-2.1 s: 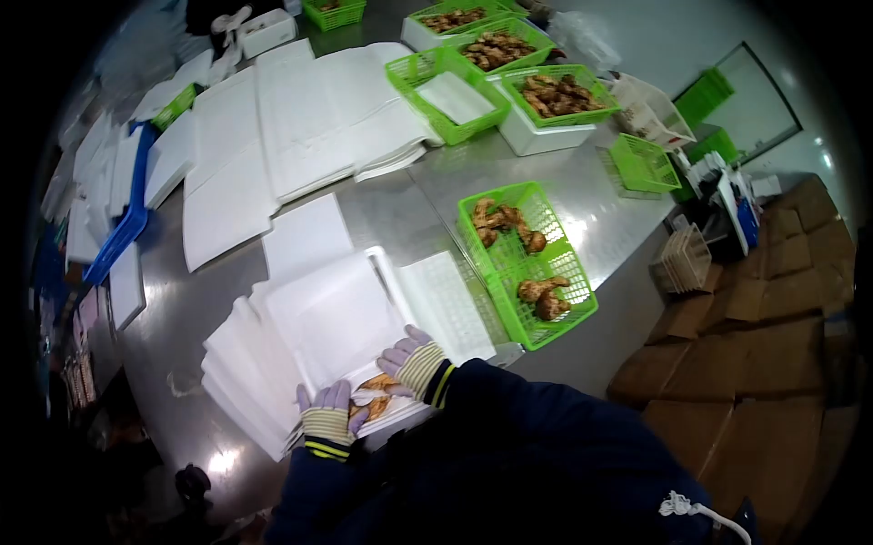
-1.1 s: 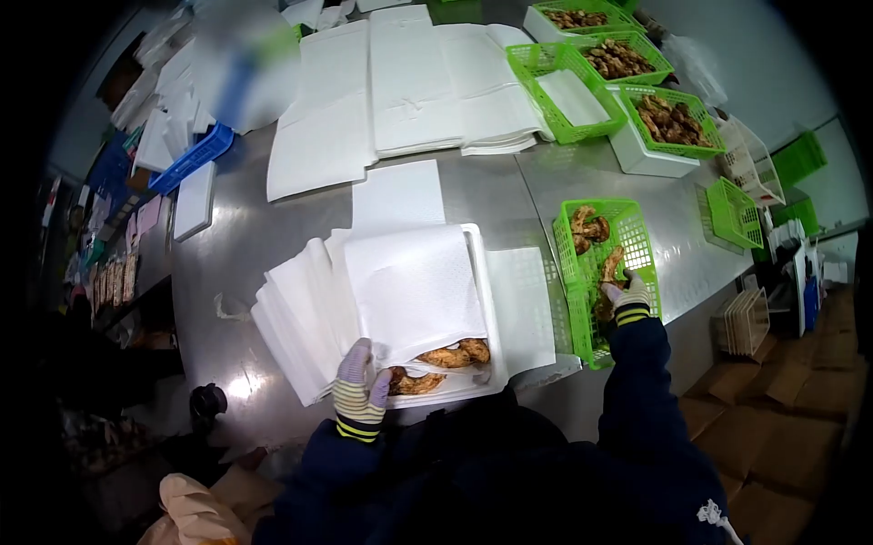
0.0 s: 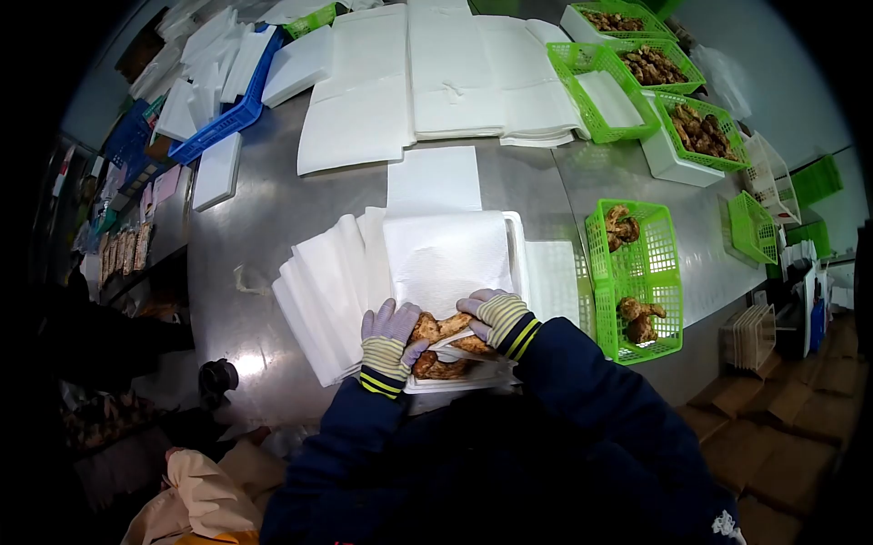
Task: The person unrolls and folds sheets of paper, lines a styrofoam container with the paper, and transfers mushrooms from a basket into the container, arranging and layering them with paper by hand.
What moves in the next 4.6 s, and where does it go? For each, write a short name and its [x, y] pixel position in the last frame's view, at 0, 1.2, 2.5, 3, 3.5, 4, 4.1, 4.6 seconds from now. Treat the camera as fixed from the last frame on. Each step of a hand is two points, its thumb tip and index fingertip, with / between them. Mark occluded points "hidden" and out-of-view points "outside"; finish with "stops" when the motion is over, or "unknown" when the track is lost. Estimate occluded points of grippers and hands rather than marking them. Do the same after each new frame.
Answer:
white paper liner sheet: [447, 262] [449, 260] [457, 257] [459, 266] [461, 260] [464, 264] [462, 263] [463, 247]
long slender mushroom: [439, 327] [451, 328] [460, 326] stops
curved brown mushroom: [638, 309] [638, 309] [638, 309] [638, 309] [638, 309] [653, 310] [638, 310] [488, 309]
left hand: [430, 345]/[414, 309] [434, 341]/[416, 305] [407, 294]/[404, 283] [435, 335]/[433, 302] [436, 344]/[433, 306] [447, 338]/[434, 302] [441, 333]/[426, 296] [463, 314]/[469, 277]
right hand: [474, 325]/[462, 307] [489, 212]/[512, 210] [497, 313]/[510, 284] [503, 314]/[518, 295] [469, 343]/[487, 303] [625, 306]/[624, 294] [628, 306]/[628, 285] [517, 323]/[499, 283]

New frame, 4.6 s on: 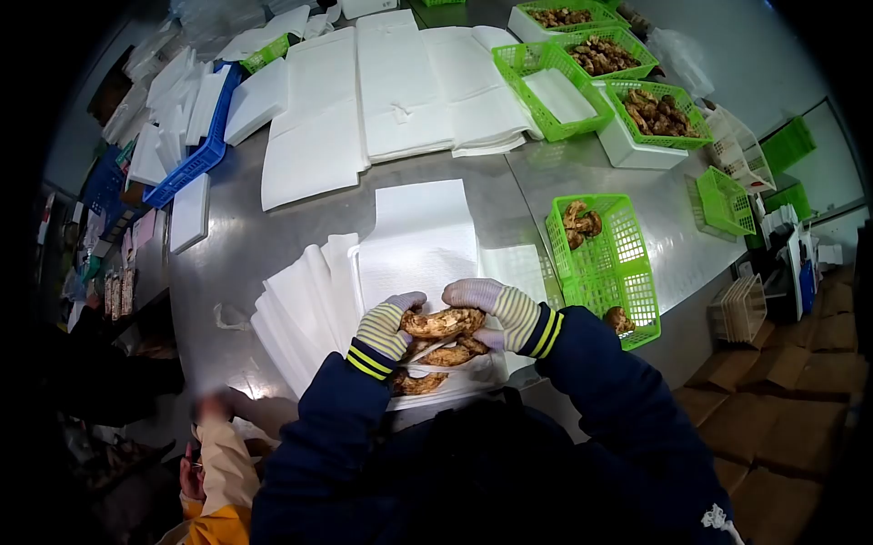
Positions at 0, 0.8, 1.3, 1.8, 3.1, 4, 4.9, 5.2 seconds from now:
curved brown mushroom: [445, 323] [448, 307] [444, 304] [443, 303] [457, 307] [442, 312] stops
left hand: [422, 330]/[425, 294] [421, 328]/[422, 300] [418, 310]/[411, 299] [420, 325]/[413, 299] [456, 344]/[442, 292] [376, 301]/[353, 284] [425, 318]/[428, 295] [425, 323]/[425, 290]
right hand: [473, 334]/[448, 297] [471, 318]/[462, 275] [465, 297]/[473, 284] [462, 324]/[463, 289] [463, 269]/[484, 239] [461, 278]/[471, 266] [443, 320]/[444, 285] [463, 324]/[464, 283]

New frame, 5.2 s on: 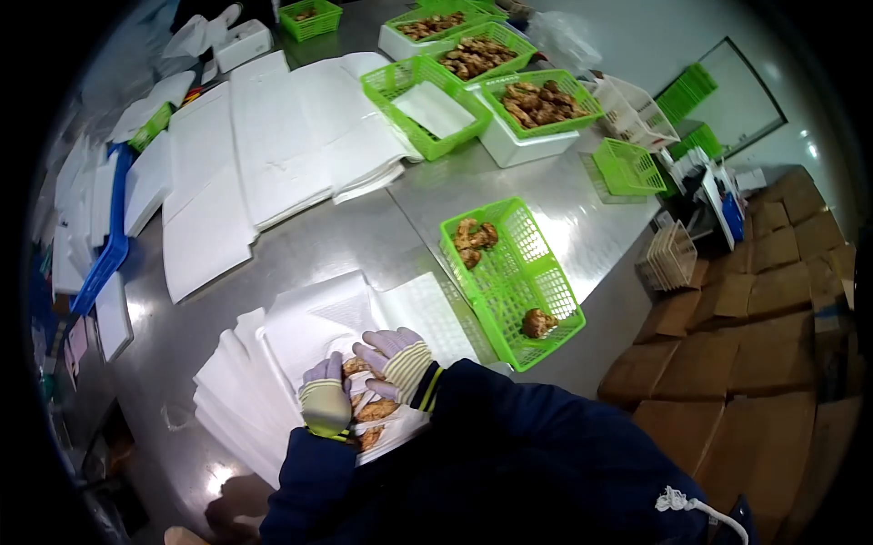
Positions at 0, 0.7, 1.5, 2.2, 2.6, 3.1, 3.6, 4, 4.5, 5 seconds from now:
white paper liner sheet: [327, 322] [321, 326] [316, 308] [314, 318] stops
knobbly brown mushroom: [468, 243] [468, 243] [468, 243] [466, 230] [374, 278] [299, 371] stops
stubby brown mushroom: [539, 323] [533, 319] [514, 314] hidden hidden [505, 317] stops
left hand: [347, 383]/[336, 352] [343, 392]/[306, 371] [384, 363]/[359, 334] [330, 389]/[310, 374] [321, 397]/[307, 384] [298, 391]/[274, 372] [298, 383]/[276, 364] [305, 381]/[274, 360] [292, 384]/[269, 364] [301, 390]/[285, 362]
right hand: [379, 379]/[368, 340] [539, 321]/[532, 314] [518, 331]/[520, 313] [456, 234]/[475, 222] [395, 297]/[394, 267] [334, 363]/[320, 355] [315, 379]/[308, 362] [327, 350]/[314, 338] [346, 345]/[332, 334] [322, 375]/[308, 357]

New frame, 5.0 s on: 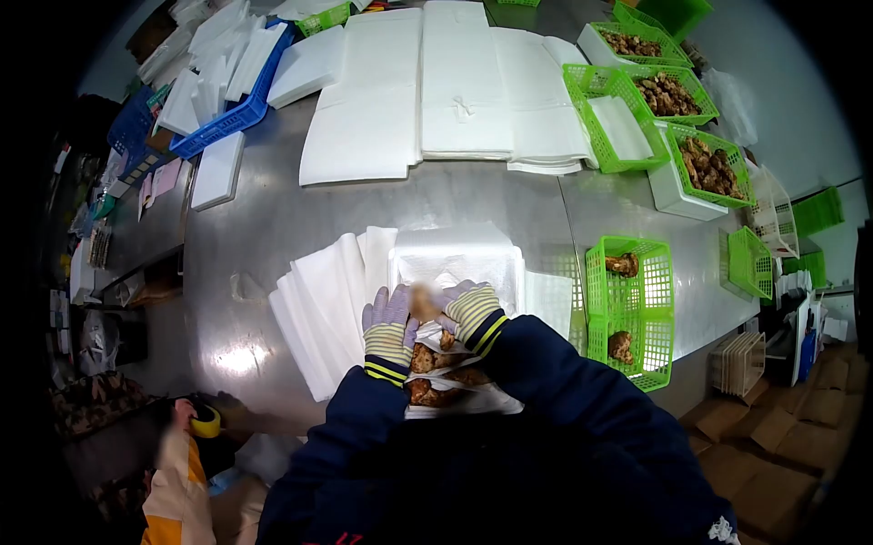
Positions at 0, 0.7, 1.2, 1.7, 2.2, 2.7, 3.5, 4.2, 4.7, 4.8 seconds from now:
stubby brown mushroom: [621, 346] [621, 346] [621, 346] [621, 346] hidden hidden hidden [613, 345] [521, 291] [501, 284]
left hand: [409, 323]/[409, 291] [412, 271]/[409, 248] [415, 270]/[391, 248] [449, 318]/[444, 288] [458, 317]/[445, 292] [456, 315]/[442, 285] [453, 311]/[438, 285] [437, 304]/[428, 277] [506, 321]/[493, 267] [482, 304]/[486, 261]
right hand: [441, 320]/[434, 297] [503, 274]/[520, 241] [503, 280]/[513, 275] [504, 296]/[513, 277] [482, 306]/[486, 292] [485, 303]/[489, 292] [489, 308]/[487, 296] [607, 364]/[618, 327] [522, 316]/[543, 261] [504, 307]/[521, 260]

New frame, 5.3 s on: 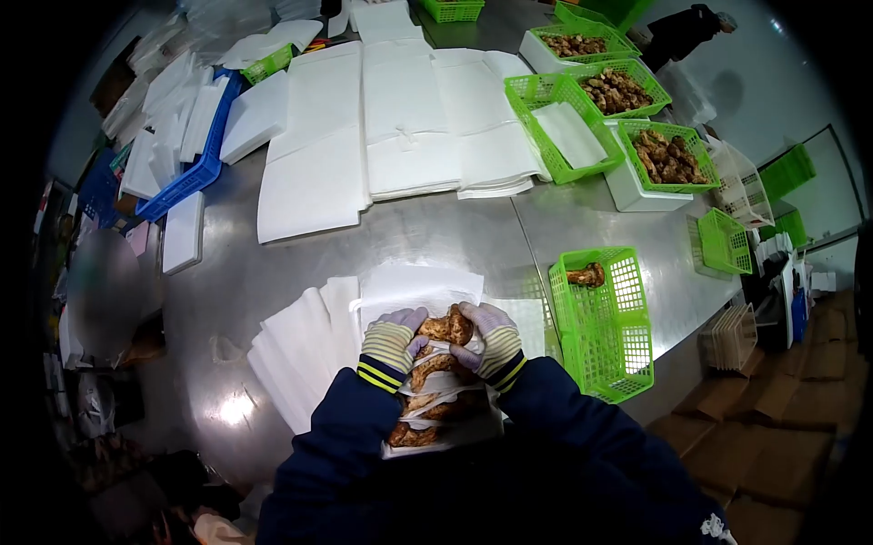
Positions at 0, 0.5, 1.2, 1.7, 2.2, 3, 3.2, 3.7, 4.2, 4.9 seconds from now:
white paper liner sheet: [420, 290] [429, 294] [413, 289] [424, 281] [432, 275] [422, 284] [422, 284] [426, 292] [423, 288] [407, 285]
stubby brown mushroom: [446, 327] [599, 321] hidden hidden hidden [558, 310] stops
flat-capped brown mushroom: [585, 275] [585, 275] [575, 268] hidden hidden [449, 329] [459, 327] [576, 297] [579, 340] [586, 336]
left hand: [426, 340]/[424, 313] [468, 374]/[461, 340] [472, 360]/[456, 326] unknown
right hand: [455, 348]/[464, 307] [604, 326]/[611, 311] [568, 270]/[578, 252] unknown

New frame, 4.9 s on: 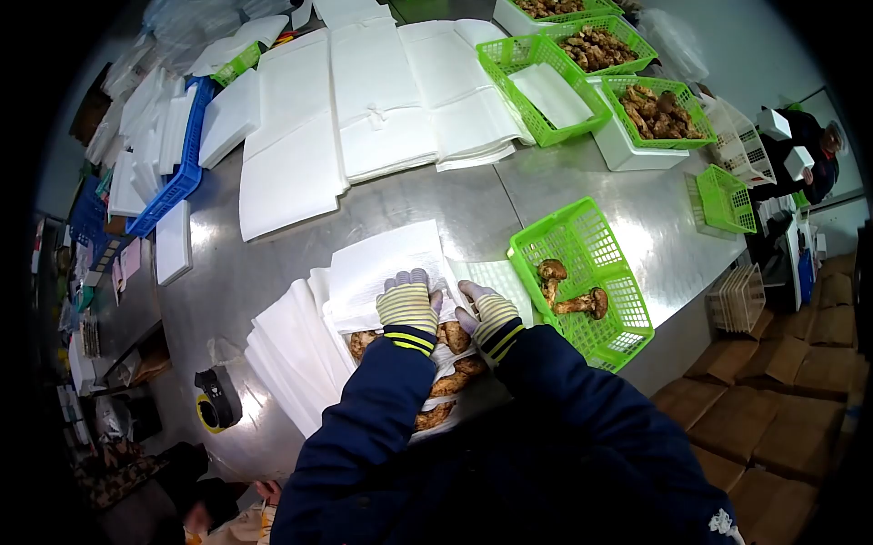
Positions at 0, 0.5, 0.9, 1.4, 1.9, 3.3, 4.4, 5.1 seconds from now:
stubby brown mushroom: [551, 278] [551, 278] [551, 278] [551, 278] [551, 278] [551, 278] [429, 305] [429, 298]
left hand: [439, 296]/[420, 280] [441, 295]/[422, 272] [419, 296]/[415, 287] [427, 330]/[427, 306] [417, 338]/[427, 315] [428, 338]/[418, 303] [405, 319]/[399, 295] [414, 319]/[410, 292]
right hand: [458, 312]/[462, 283] [458, 314]/[463, 286] [459, 316]/[451, 291] [451, 319]/[455, 313] [432, 291]/[425, 272] [591, 294]/[593, 256] [435, 306]/[442, 268] [439, 320]/[424, 268]

